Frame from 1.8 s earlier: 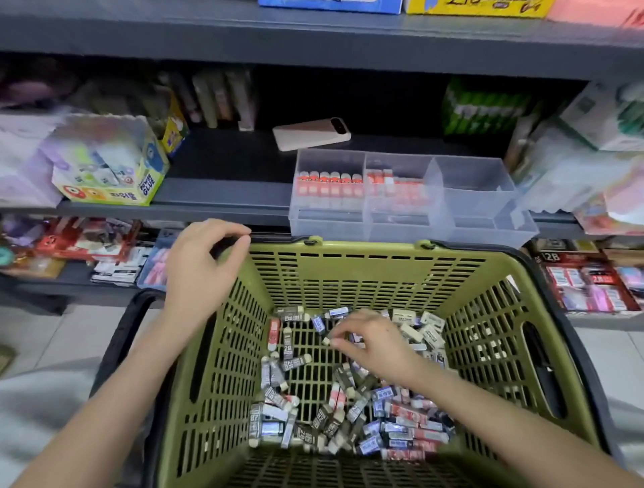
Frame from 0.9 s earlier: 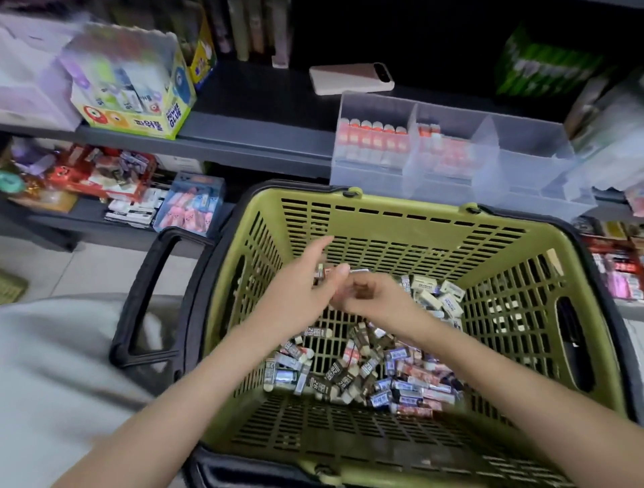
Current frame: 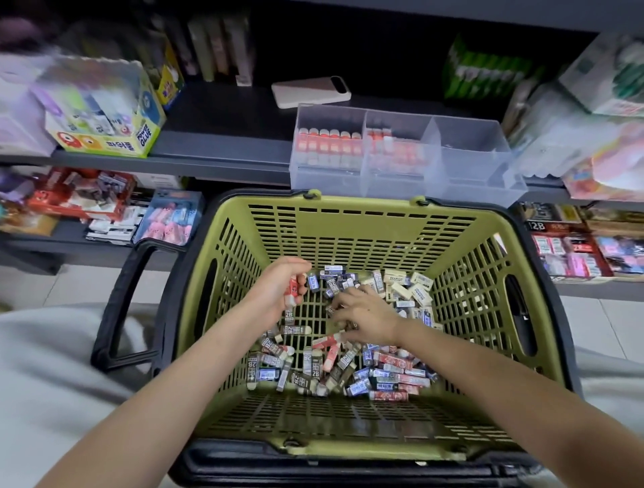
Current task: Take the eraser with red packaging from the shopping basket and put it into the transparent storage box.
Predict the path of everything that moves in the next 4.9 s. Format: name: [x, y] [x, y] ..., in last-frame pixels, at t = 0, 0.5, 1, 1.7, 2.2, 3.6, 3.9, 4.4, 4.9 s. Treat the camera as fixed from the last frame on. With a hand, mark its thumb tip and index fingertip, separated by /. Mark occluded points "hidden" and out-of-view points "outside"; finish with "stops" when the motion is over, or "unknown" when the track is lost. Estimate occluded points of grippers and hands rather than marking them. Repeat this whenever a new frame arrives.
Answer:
bunch of red-and-white erasers: [293, 289] [290, 283] [323, 279] [331, 321] [334, 332] [333, 294] stops
left hand: [313, 269]/[313, 266] [309, 264]/[309, 259] [348, 269]/[339, 267] [365, 311]/[352, 308] [356, 332]/[351, 317] [354, 290]/[338, 266] [352, 287]/[338, 266] [355, 286]/[342, 265] [357, 285]/[343, 263]
right hand: [336, 338]/[330, 325] [329, 355]/[330, 339] [330, 288]/[329, 290] [369, 338]/[372, 340] [410, 362]/[412, 348] [371, 341]/[385, 346] [368, 334]/[392, 346] [356, 329]/[390, 317] [365, 334]/[392, 337]

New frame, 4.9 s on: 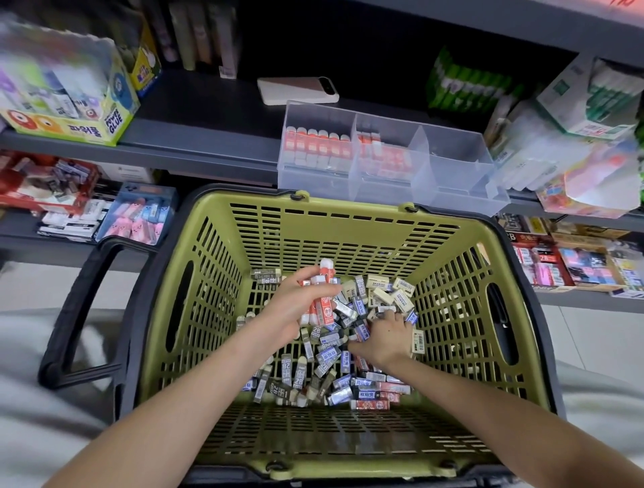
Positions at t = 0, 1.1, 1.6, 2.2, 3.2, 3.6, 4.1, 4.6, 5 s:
bunch of red-and-white erasers: [321, 297] [326, 248] [324, 152] [329, 139] [320, 138] [333, 142] [355, 150] [335, 146] [335, 152]
red-sleeved eraser: hidden [356, 228] [400, 129] [388, 142] [398, 137] stops
red-sleeved eraser: hidden hidden hidden hidden hidden hidden [372, 142] [419, 126] [405, 152]
left hand: [344, 291]/[329, 268] [343, 240]/[347, 223] [340, 140]/[336, 126] [349, 124]/[343, 114] [342, 122]/[341, 108] [357, 124]/[360, 115] [373, 102]/[374, 123] [348, 102]/[353, 123] [349, 106]/[352, 125]
right hand: [347, 341]/[374, 344] [347, 229]/[347, 217] [401, 128]/[410, 115] [385, 119]/[388, 135] [397, 134]/[397, 132] [399, 135]/[397, 129] [362, 132]/[361, 121] [416, 122]/[426, 109] [407, 130]/[406, 132]

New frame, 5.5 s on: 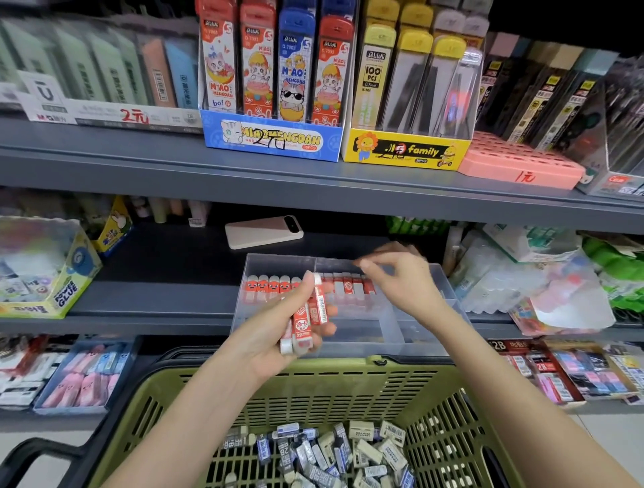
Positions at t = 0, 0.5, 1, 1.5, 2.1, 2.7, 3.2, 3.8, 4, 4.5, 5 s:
bunch of red-and-white erasers: [304, 318] [317, 311] [222, 274] [199, 290] [236, 305] [342, 261] [335, 284] [326, 262] [319, 294] [322, 287] [328, 274]
red-sleeved eraser: [318, 300] [391, 265] [304, 274] [253, 282] hidden hidden hidden hidden [251, 284] stops
red-sleeved eraser: hidden hidden hidden hidden [260, 295] [400, 257] [399, 269] [380, 270] [377, 278] stops
left hand: [318, 278]/[339, 294] [345, 267]/[355, 281] [218, 224]/[222, 250] [191, 247]/[202, 265] [252, 256]/[262, 273] [371, 265]/[370, 269] [388, 266]/[378, 294] [343, 210]/[356, 242] [335, 237]/[351, 272] [349, 237]/[355, 264] [368, 233]/[369, 269]
right hand: [361, 260]/[353, 261] [395, 249]/[390, 242] [301, 250]/[312, 250] [257, 267]/[254, 269] [252, 295]/[249, 280] [396, 255]/[409, 241] [394, 266]/[405, 254] [376, 270]/[378, 258] [370, 275]/[372, 264] [362, 275]/[371, 258] [367, 266]/[383, 261]

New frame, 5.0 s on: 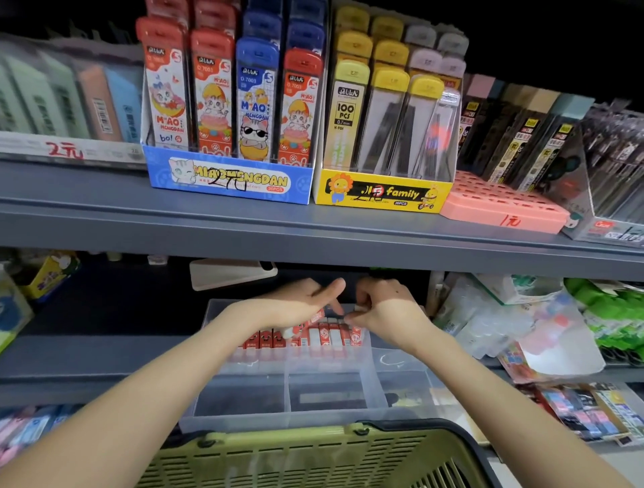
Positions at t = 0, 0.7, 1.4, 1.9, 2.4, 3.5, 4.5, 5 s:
bunch of red-and-white erasers: [302, 324] [300, 308] [257, 346] [149, 373] [135, 389] hidden hidden hidden
red-sleeved eraser: hidden hidden [268, 341] [250, 315] [224, 333] hidden hidden [224, 337]
red-sleeved eraser: hidden hidden hidden hidden hidden [216, 326] [232, 333] [238, 336]
red-sleeved eraser: hidden hidden hidden hidden hidden [134, 395] [135, 364] [257, 332]
left hand: [346, 278]/[348, 315] [307, 251]/[334, 289] [267, 268]/[294, 324] [127, 307]/[174, 330] [147, 351]/[158, 326] [127, 343]/[148, 330] [130, 352]/[126, 346] [199, 371]/[196, 341]
right hand: [346, 312]/[363, 307] [349, 308]/[352, 306] [260, 343]/[265, 326] [251, 313]/[271, 306] [245, 323]/[238, 323] [230, 315]/[231, 310] [141, 384]/[153, 377] [275, 312]/[265, 308]

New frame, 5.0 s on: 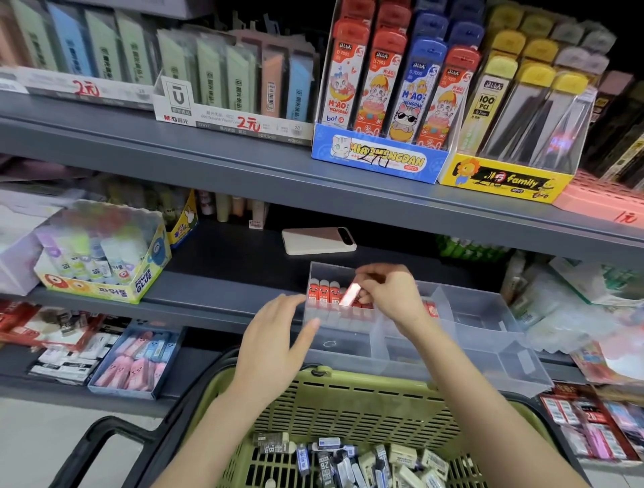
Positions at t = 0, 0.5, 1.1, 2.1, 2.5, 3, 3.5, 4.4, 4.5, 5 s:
left hand: [316, 315]/[308, 292] [314, 319]/[310, 293] [311, 318]/[308, 297] [294, 439]/[300, 426] [293, 433]/[297, 422] [296, 440]/[299, 427] [297, 438]/[305, 431] outside outside outside
right hand: [368, 279]/[357, 275] [363, 277]/[352, 280] [358, 298]/[354, 291] outside outside outside outside outside outside outside

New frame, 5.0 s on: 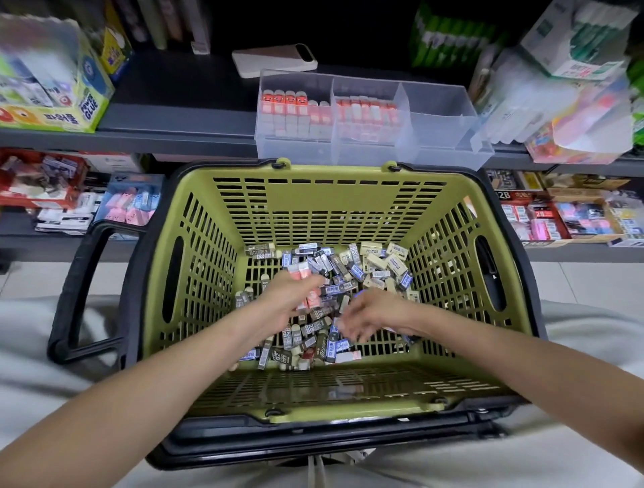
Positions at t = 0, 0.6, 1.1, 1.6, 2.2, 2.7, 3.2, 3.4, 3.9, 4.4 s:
bunch of red-and-white erasers: [306, 285] [298, 264] [280, 248] [255, 245] [225, 237] [204, 239] [197, 231] [198, 230] [215, 153] [229, 105]
red-sleeved eraser: [348, 356] [343, 315] [340, 285] hidden hidden hidden hidden hidden hidden hidden
red-sleeved eraser: hidden hidden [306, 359] [306, 359] [260, 295] [217, 252] [214, 239] [215, 240] hidden hidden
red-sleeved eraser: hidden hidden hidden hidden hidden hidden [259, 331] [262, 319] [320, 143] [315, 97]
left hand: [328, 282]/[322, 285] [332, 262]/[322, 262] [313, 240]/[300, 240] [285, 240]/[270, 233] [261, 244]/[249, 232] [232, 232]/[232, 231] [220, 219]/[222, 219] [222, 220]/[223, 218] [233, 138]/[233, 135] [244, 83]/[238, 81]
right hand: [340, 327]/[338, 328] [341, 340]/[335, 334] [353, 295]/[357, 291] [306, 326]/[299, 319] [272, 291]/[262, 282] [249, 279]/[248, 276] [255, 340]/[264, 327] [261, 317]/[265, 315] [327, 136]/[327, 120] [310, 83]/[316, 80]

